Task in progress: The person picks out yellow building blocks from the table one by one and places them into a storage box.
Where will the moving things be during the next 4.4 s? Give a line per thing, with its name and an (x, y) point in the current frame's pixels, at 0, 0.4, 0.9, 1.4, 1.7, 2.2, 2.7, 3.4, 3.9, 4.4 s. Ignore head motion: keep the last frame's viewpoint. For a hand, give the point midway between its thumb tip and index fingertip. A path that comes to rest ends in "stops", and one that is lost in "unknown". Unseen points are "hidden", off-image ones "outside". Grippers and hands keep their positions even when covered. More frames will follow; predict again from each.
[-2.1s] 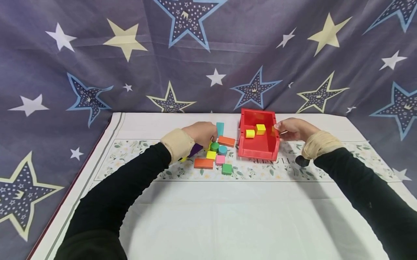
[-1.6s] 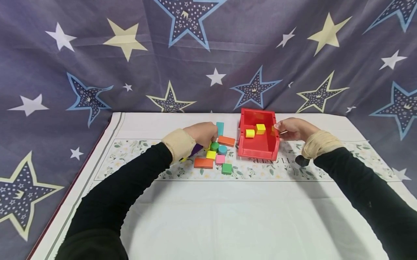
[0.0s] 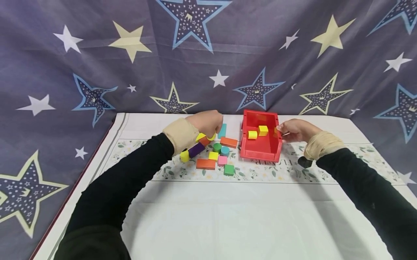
yellow cylinder block: (211, 136) (221, 125) (232, 115) (243, 110) (250, 110) (255, 112) (260, 117) hidden hidden hidden
left hand: (210, 134) (219, 123) (231, 114) (243, 109) (249, 108) (254, 107) (259, 108) (260, 111) (258, 114) (257, 116)

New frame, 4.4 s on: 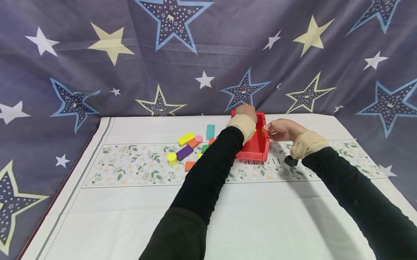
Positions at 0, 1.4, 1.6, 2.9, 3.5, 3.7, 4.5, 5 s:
left hand: (244, 116) (244, 121) (244, 121) (244, 121) (245, 116) (244, 115) (233, 103) (223, 102)

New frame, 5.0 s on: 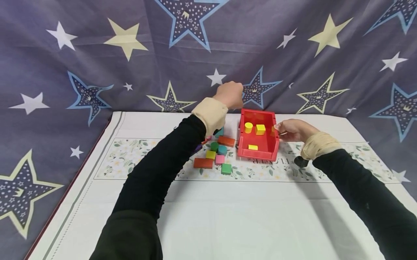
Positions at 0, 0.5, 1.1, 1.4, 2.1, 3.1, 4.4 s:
left hand: (234, 100) (217, 102) (197, 117) (194, 121) (189, 135) (187, 139) (188, 138)

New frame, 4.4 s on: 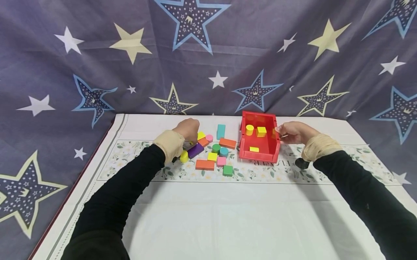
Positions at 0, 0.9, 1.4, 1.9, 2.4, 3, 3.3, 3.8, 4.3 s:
long yellow rectangular block: (200, 136) (198, 130) (203, 121) (214, 116) (227, 112) (241, 110) (248, 112) (259, 116) (267, 124)
left hand: (190, 139) (187, 132) (191, 123) (201, 118) (213, 113) (230, 108) (236, 110) (249, 113) (256, 118)

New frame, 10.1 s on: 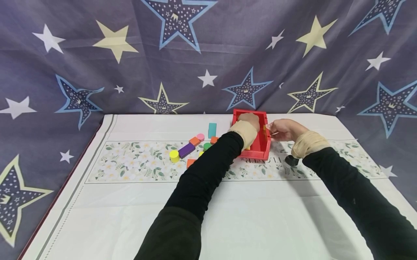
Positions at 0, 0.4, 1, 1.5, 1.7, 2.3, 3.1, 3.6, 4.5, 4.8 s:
left hand: (247, 129) (247, 129) (248, 125) (249, 118) (247, 117) (232, 115) (201, 116) (186, 125) (176, 143) (174, 148)

